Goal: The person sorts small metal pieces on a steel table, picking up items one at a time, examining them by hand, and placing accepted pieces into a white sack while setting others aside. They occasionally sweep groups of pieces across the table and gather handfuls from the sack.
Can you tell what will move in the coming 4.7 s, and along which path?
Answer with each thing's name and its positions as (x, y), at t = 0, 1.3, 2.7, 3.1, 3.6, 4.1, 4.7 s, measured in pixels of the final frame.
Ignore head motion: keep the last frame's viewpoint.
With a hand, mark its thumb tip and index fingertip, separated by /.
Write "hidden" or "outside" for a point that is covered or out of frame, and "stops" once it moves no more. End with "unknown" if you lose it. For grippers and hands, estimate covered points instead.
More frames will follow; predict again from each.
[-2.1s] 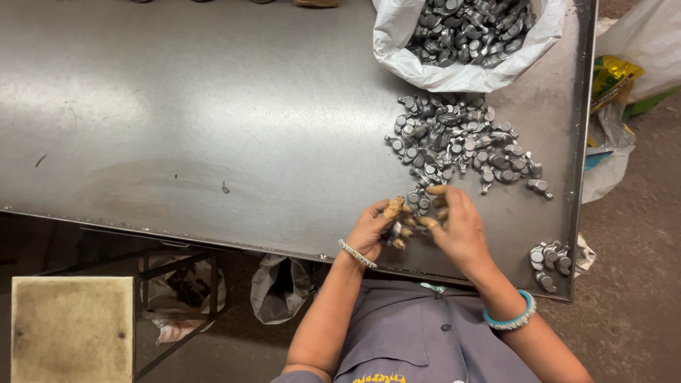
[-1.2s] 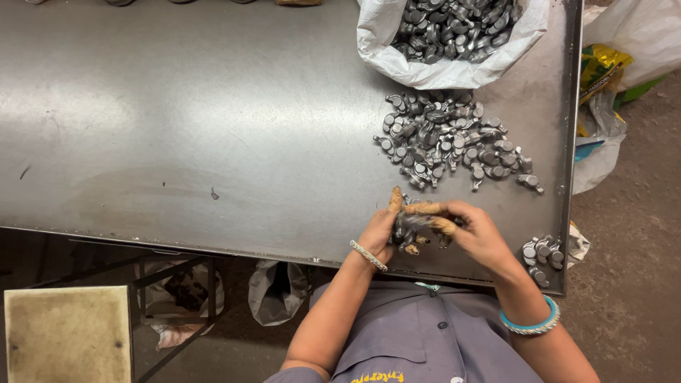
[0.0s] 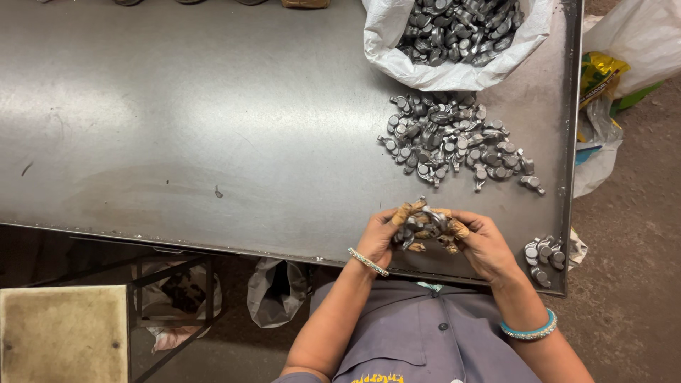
handful of metal pieces: (415, 227) outside hidden hidden hidden hidden hidden
small metal piece: (438, 221) (452, 215) (429, 207) (445, 209) (430, 210) (426, 221) hidden
left hand: (405, 207)/(420, 207) outside (257, 300)/(246, 307) (182, 262)/(186, 276) (400, 208)/(401, 198) (416, 212)/(417, 200) (404, 148)/(383, 118)
right hand: (453, 225)/(439, 215) (460, 228)/(483, 208) (432, 214)/(442, 198) (455, 210)/(439, 205) (440, 210)/(424, 208) (434, 217)/(422, 220) (419, 167)/(433, 152)

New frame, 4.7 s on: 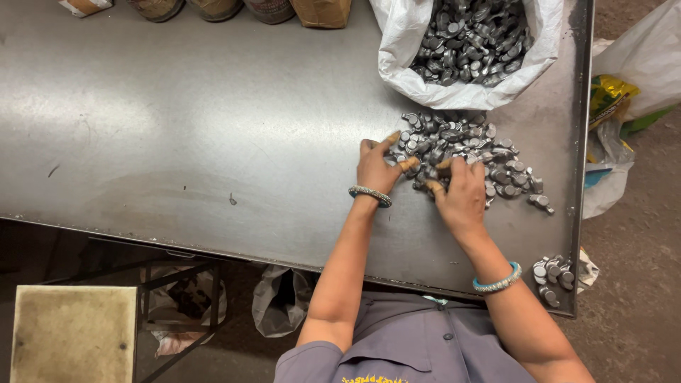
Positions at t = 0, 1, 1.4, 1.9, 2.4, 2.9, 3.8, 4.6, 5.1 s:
handful of metal pieces: hidden (401, 238) (390, 236) (419, 243) (388, 210) (404, 219) (395, 240) (415, 250) (407, 240)
small metal piece: hidden hidden hidden hidden (442, 226) (457, 221) (451, 228) (472, 226) hidden
left hand: (414, 163)/(394, 133) (405, 209)/(415, 218) (394, 204)/(411, 216) (417, 210)/(438, 222) (414, 209)/(406, 187) (424, 217)/(423, 200) (407, 222)/(415, 217) (424, 223)/(443, 225) (409, 219)/(419, 218)
right hand: (428, 183)/(442, 168) (439, 225)/(439, 206) (469, 227)/(462, 219) (454, 221)/(451, 206) (448, 242)/(454, 212) (466, 230)/(465, 217) (458, 244)/(459, 216) (481, 228)/(465, 222) (440, 225)/(438, 209)

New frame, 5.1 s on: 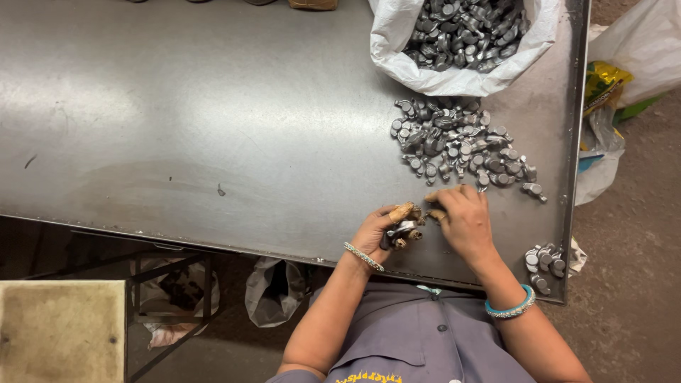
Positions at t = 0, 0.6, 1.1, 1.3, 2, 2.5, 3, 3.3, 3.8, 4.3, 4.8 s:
handful of metal pieces: (400, 230) (426, 250) (385, 237) (378, 248) (468, 31) hidden hidden hidden hidden hidden hidden
small metal piece: (428, 214) (462, 227) (424, 273) hidden hidden hidden hidden hidden hidden hidden hidden
pile of metal pieces: (458, 144) (458, 144) (458, 144) (458, 144) (458, 144) (464, 149) (444, 169) (439, 170) (427, 166) stops
small metal piece: hidden hidden hidden hidden hidden hidden hidden hidden (414, 246) (437, 232) (437, 227)
left hand: (402, 208)/(412, 207) (434, 222)/(447, 231) (389, 212)/(397, 219) (379, 222)/(388, 227) (448, 38)/(442, 19) (458, 140)/(470, 86) (429, 173)/(448, 133) (419, 193)/(434, 143) (392, 197)/(391, 180) (418, 223)/(423, 211) (423, 223)/(422, 215)
right hand: (432, 214)/(431, 198) (473, 221)/(471, 200) (437, 271)/(440, 245) (418, 288)/(412, 265) (494, 102)/(515, 80) (481, 201)/(520, 142) (456, 216)/(470, 166) (453, 231)/(449, 196) (421, 255)/(419, 234) (444, 237)/(450, 222) (454, 225)/(443, 221)

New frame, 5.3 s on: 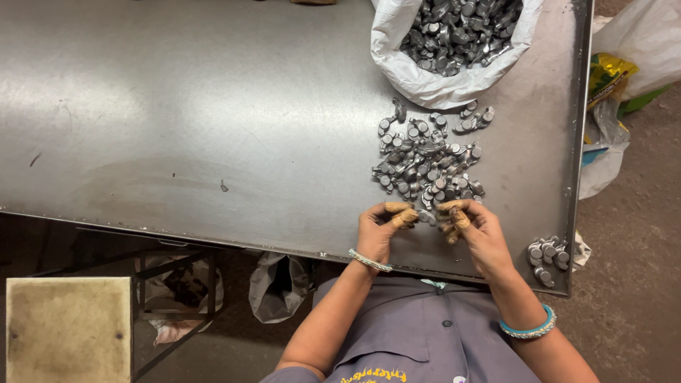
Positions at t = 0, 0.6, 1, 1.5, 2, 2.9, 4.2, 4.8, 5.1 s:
small metal piece: hidden (419, 188) (449, 214) (447, 215) hidden hidden hidden hidden hidden
handful of metal pieces: hidden hidden hidden hidden (409, 233) (407, 230) (391, 223) (408, 232) (424, 233)
left hand: (409, 216)/(408, 207) (405, 198)/(406, 190) (434, 214)/(436, 209) (430, 213)/(431, 216) (416, 203)/(423, 210) (423, 206)/(431, 204) (396, 194)/(407, 205) (410, 201)/(429, 213) (423, 200)/(442, 218)
right hand: (453, 213)/(444, 206) (442, 195)/(431, 182) (468, 217)/(471, 201) (464, 215)/(460, 203) (447, 218)/(446, 192) (472, 225)/(460, 221) (425, 235)/(447, 211) (453, 235)/(450, 221) (483, 193)/(482, 172)

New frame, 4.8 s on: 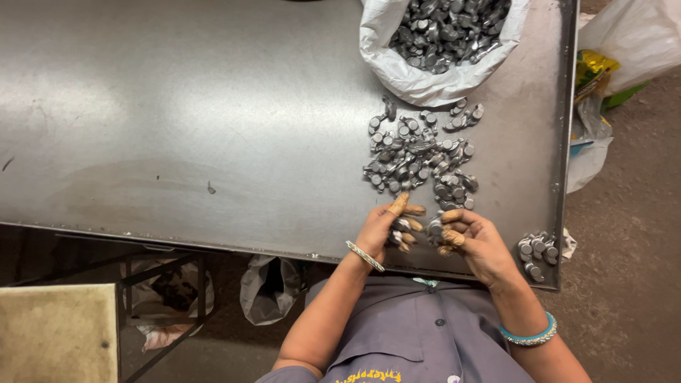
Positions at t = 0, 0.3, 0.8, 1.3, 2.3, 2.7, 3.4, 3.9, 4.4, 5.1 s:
handful of metal pieces: (400, 230) (415, 231) (404, 232) (425, 234) (400, 225) (407, 232) (391, 221) (398, 228) (417, 241) hidden
small metal piece: hidden hidden (482, 192) (458, 214) hidden hidden hidden hidden hidden hidden
small metal piece: hidden hidden hidden hidden hidden hidden (445, 218) (464, 215) (433, 227) hidden
left hand: (401, 199)/(420, 211) (415, 198)/(433, 216) (407, 201)/(422, 214) (419, 198)/(446, 217) (397, 193)/(416, 208) (406, 199)/(427, 216) (383, 188)/(404, 203) (393, 192)/(411, 207) (416, 211)/(429, 217) (436, 93)/(434, 80)
right hand: (445, 232)/(441, 219) (473, 190)/(472, 169) (493, 194)/(490, 181) (464, 217)/(462, 201) (475, 223)/(467, 216) (476, 219)/(458, 213) (441, 235)/(450, 216) (477, 216)/(465, 211) (439, 226)/(439, 213) (430, 225)/(427, 206)

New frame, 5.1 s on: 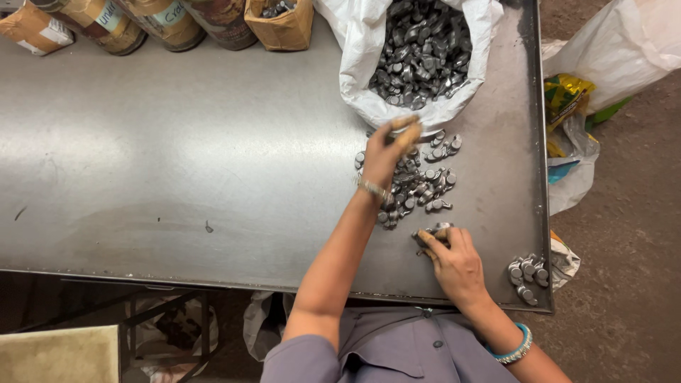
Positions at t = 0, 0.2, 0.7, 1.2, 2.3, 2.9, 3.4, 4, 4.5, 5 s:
small metal piece: (420, 238) (420, 254) (430, 245) (437, 241) (447, 242) (447, 242) (439, 250) (394, 236) (392, 241) (270, 248)
left hand: (419, 126)/(417, 113) (409, 201)/(407, 189) (416, 241)/(418, 232) (421, 239)/(425, 247) (376, 228)/(363, 207) (393, 245)/(392, 234) (425, 247)/(428, 233) (391, 234)/(392, 228) (394, 237)/(393, 230) (262, 254)/(262, 251)
right hand: (426, 251)/(421, 232) (427, 267)/(423, 246) (436, 255)/(442, 237) (455, 237)/(443, 239) (458, 246)/(456, 233) (464, 244)/(448, 237) (454, 249)/(447, 242) (447, 221)/(443, 199) (435, 248)/(433, 227) (435, 250)/(436, 225)

